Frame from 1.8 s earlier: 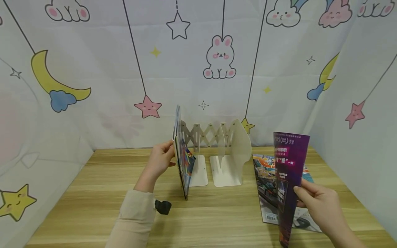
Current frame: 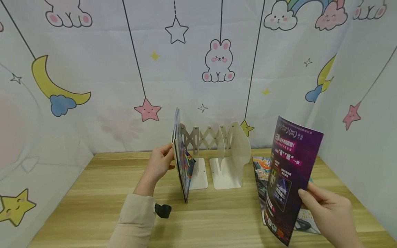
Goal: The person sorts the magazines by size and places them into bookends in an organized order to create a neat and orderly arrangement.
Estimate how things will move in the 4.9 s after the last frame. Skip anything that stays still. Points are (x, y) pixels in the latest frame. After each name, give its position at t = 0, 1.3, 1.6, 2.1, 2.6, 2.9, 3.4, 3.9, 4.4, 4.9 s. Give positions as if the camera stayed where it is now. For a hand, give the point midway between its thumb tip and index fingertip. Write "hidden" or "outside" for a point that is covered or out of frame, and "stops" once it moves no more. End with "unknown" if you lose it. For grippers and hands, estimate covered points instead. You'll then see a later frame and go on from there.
magazine with purple back cover: (290, 179) (284, 178) (281, 179) (270, 177) (262, 174) (259, 174) (256, 169) (250, 166) (247, 164) (244, 160)
right hand: (295, 182) (299, 195) (296, 196) (284, 192) (278, 190) (274, 189) (268, 185) (261, 182) (257, 180) (251, 176)

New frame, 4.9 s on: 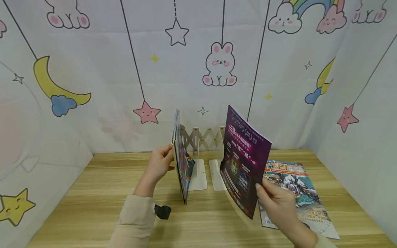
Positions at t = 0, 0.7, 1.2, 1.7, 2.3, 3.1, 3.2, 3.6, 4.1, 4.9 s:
magazine with purple back cover: (244, 162) (240, 159) (237, 157) (232, 155) (231, 155) stops
right hand: (252, 178) (246, 174) (241, 172) (235, 171) (232, 172) (233, 176) (235, 177) (253, 176) (262, 178) (264, 187)

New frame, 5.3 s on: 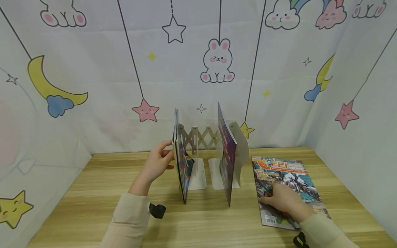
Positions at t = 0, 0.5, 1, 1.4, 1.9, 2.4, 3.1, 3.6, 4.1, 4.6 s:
magazine with colorful illustrated front and purple back cover: (292, 192) (292, 192) (291, 191) (292, 191) (291, 191) (293, 190) (288, 187) (278, 179) (276, 175) (278, 173)
right hand: (259, 195) (257, 197) (257, 195) (259, 189) (259, 188) (265, 185) (271, 184) (271, 178) (275, 181) (276, 183)

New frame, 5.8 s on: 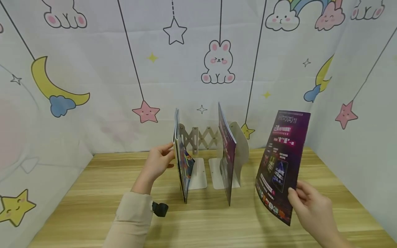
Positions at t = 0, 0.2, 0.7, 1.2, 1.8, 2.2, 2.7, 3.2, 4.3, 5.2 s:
magazine with colorful illustrated front and purple back cover: (282, 167) (281, 167) (278, 166) (278, 169) (280, 173) (279, 174) (271, 172) (263, 163) (252, 152) (243, 149)
right hand: (285, 185) (285, 187) (285, 192) (286, 197) (288, 202) (286, 203) (280, 202) (270, 194) (253, 178) (246, 173)

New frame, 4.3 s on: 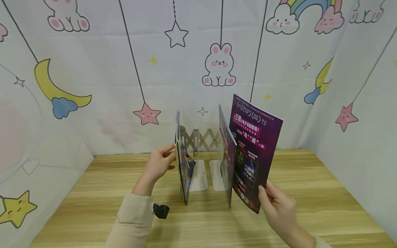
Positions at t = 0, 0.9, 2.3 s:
magazine with colorful illustrated front and purple back cover: (253, 154) (244, 151) hidden
right hand: (255, 180) (247, 174) unknown

